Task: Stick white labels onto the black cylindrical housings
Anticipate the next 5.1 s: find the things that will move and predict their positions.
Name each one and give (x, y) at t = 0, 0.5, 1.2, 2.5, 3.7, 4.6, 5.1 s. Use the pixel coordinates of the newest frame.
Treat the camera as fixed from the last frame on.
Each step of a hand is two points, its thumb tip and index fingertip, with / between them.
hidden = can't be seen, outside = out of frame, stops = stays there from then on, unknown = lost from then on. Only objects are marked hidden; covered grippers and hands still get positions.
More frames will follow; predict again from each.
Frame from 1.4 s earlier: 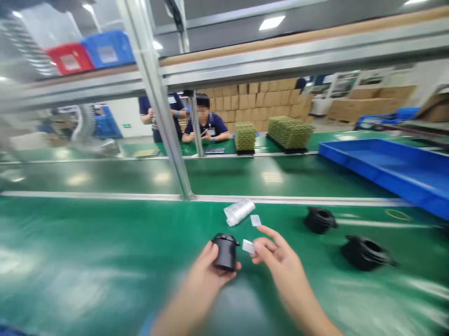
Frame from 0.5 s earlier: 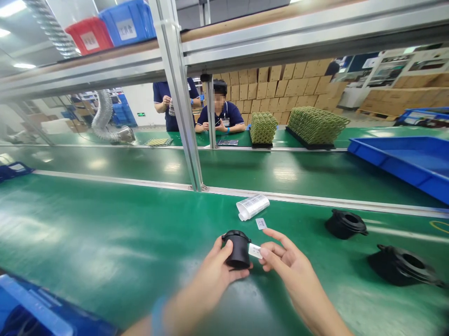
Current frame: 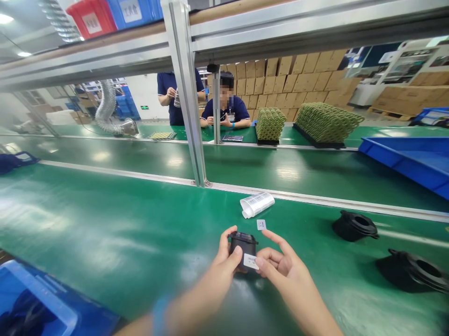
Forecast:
black cylindrical housing: (243, 251) (243, 252) (243, 253) (244, 253) (232, 240) (243, 251) (241, 253)
small white label: (250, 261) (250, 263) (249, 263) (249, 264) (233, 236) (245, 261) (238, 261)
left hand: (241, 244)/(236, 229) (239, 245)/(236, 230) (239, 245)/(236, 230) (240, 245)/(236, 231) (226, 230)/(234, 233) (242, 247)/(240, 228) (262, 281)/(242, 233)
right hand: (256, 252)/(262, 232) (255, 253)/(260, 233) (254, 254)/(260, 234) (255, 255)/(260, 235) (265, 241)/(270, 230) (249, 266)/(261, 227) (252, 270)/(262, 229)

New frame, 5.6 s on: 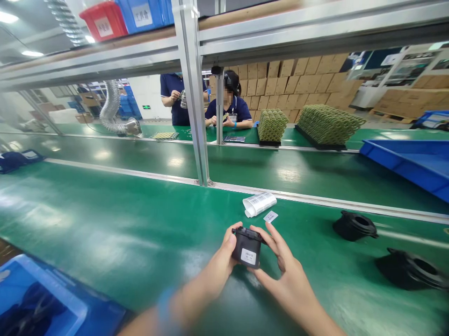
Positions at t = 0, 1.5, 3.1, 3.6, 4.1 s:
black cylindrical housing: (247, 247) (251, 249) outside stops
black cylindrical housing: (409, 271) (409, 271) (409, 271) (412, 270) (291, 290)
small white label: (248, 256) hidden outside outside hidden
small white label: (271, 217) hidden outside (382, 262) (298, 237)
left hand: (233, 232)/(243, 225) (254, 254)/(240, 224) unknown
right hand: (254, 260)/(265, 223) (251, 283)/(260, 225) (439, 317)/outside (410, 268)/outside (289, 305)/(296, 251)

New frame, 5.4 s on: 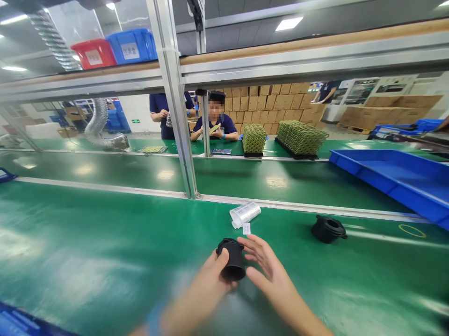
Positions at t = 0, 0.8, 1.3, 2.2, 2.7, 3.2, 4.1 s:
black cylindrical housing: (232, 259) (241, 258) (248, 263) (239, 261) (230, 256) (231, 254) (234, 261)
small white label: (246, 229) (252, 231) (256, 234) (247, 228) (249, 251) (246, 268) (242, 273)
left hand: (226, 248)/(234, 248) (226, 250)/(234, 267) unknown
right hand: (246, 263)/(247, 238) (233, 288)/(249, 240) (234, 290)/(251, 242) (243, 269)/(248, 237) (254, 253)/(256, 264) (249, 265)/(254, 280) (246, 270)/(250, 285)

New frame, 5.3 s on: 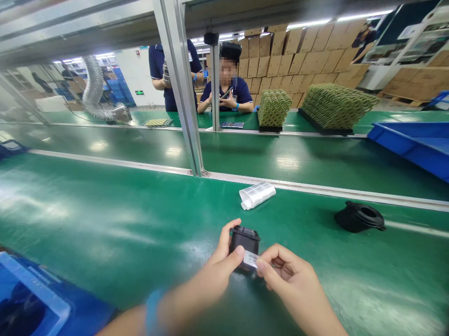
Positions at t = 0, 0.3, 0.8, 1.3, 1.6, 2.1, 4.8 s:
black cylindrical housing: (245, 248) (245, 248) (244, 248) (231, 233) (241, 245) (245, 245) (235, 243)
small white label: (250, 259) (251, 259) (252, 261) (236, 240) (241, 251) (249, 257) hidden
left hand: (241, 245)/(238, 222) (241, 245)/(238, 222) (249, 252)/(239, 223) (232, 230)/(224, 213) (240, 242)/(238, 223) (230, 237)/(238, 219) (226, 226)/(251, 240)
right hand: (257, 257)/(261, 271) (257, 257)/(262, 272) (255, 257)/(261, 272) (262, 248)/(262, 236) (246, 264)/(250, 227) (251, 262)/(255, 226) (251, 253)/(244, 232)

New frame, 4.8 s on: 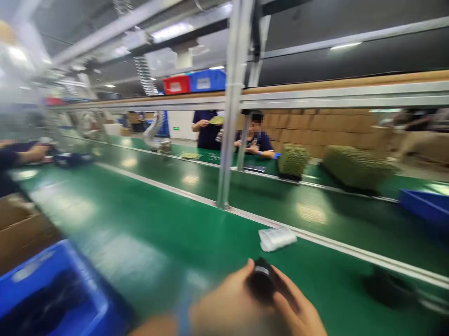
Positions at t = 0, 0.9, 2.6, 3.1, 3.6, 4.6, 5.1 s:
black cylindrical housing: (262, 281) (269, 283) outside hidden hidden hidden hidden
left hand: (256, 260)/(279, 280) (261, 262)/(270, 267) outside unknown
right hand: (279, 295)/(270, 274) (282, 303)/(279, 269) unknown

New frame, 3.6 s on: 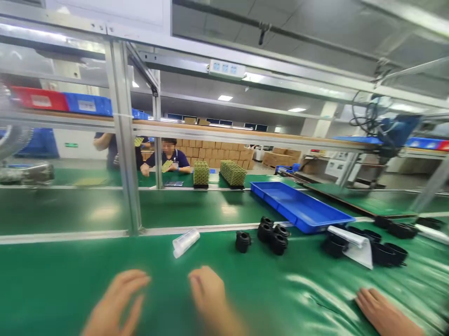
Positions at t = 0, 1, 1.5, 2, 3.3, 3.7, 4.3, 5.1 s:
black cylindrical housing: (243, 242) hidden hidden (212, 255) (187, 256) stops
curled sheet of white labels: (186, 243) (186, 243) (185, 241) (185, 239) (178, 283) (177, 294) (172, 302) (179, 290)
small white label: hidden hidden hidden hidden hidden hidden (172, 284) (196, 251)
left hand: (155, 295)/(163, 282) (255, 253)/(248, 226) unknown
right hand: (196, 277)/(190, 278) (272, 213)/(272, 213) unknown

